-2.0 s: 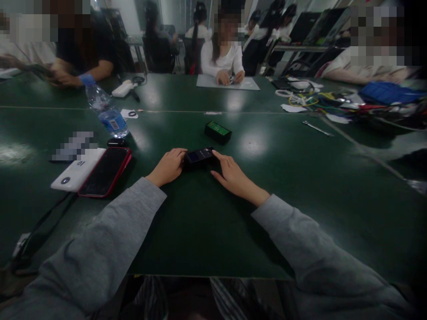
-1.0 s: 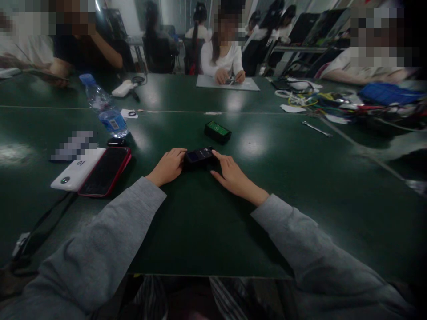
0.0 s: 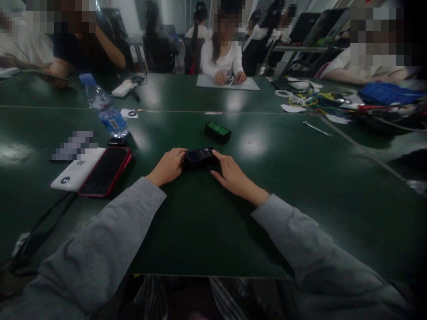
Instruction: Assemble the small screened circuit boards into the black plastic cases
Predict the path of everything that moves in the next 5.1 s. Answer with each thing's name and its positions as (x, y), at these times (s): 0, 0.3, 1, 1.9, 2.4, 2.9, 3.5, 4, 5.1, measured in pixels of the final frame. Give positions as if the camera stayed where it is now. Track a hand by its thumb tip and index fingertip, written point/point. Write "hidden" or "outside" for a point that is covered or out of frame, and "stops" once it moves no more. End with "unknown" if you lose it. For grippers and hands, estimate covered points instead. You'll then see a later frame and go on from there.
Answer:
right hand: (212, 172)/(212, 150) (213, 172)/(212, 150) (213, 172)/(212, 150) (213, 172)/(212, 150) (212, 169)/(214, 154) (215, 164)/(219, 161) (221, 160)/(218, 157) (224, 158)/(221, 151) (220, 161)/(218, 153)

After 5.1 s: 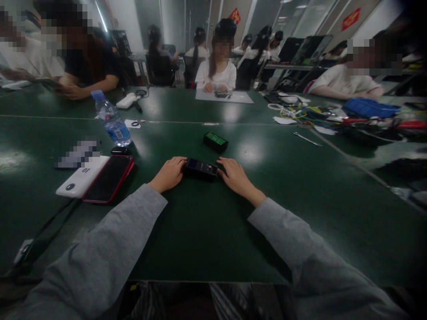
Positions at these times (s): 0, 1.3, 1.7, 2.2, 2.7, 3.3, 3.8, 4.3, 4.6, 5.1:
right hand: (218, 169)/(216, 162) (218, 170)/(216, 163) (218, 171)/(216, 163) (218, 171)/(216, 163) (218, 171)/(216, 163) (218, 171)/(216, 163) (218, 171)/(216, 163) (218, 171)/(217, 160) (218, 170)/(214, 162) (207, 180)/(206, 162)

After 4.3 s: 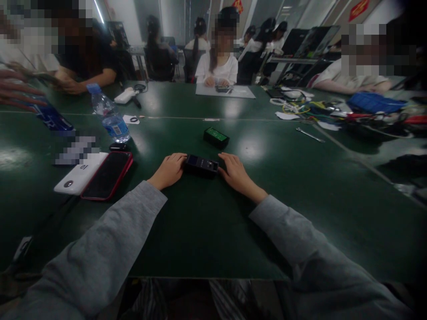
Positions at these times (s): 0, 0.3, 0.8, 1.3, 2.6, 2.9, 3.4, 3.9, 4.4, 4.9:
black plastic case shell with screen window: (202, 165) (202, 165) (202, 166) (221, 148) (207, 158) stops
black plastic case with green face: (216, 138) (216, 138) (216, 138) (216, 138) (222, 142) (225, 147) (223, 147) (229, 146) stops
right hand: (219, 168)/(218, 156) (219, 166)/(215, 158) (207, 176)/(207, 158) (224, 159)/(229, 144) (225, 153)/(225, 148) (226, 155)/(233, 143) (225, 155)/(230, 142) (234, 153)/(236, 142) (222, 159)/(226, 145) (225, 158)/(227, 143)

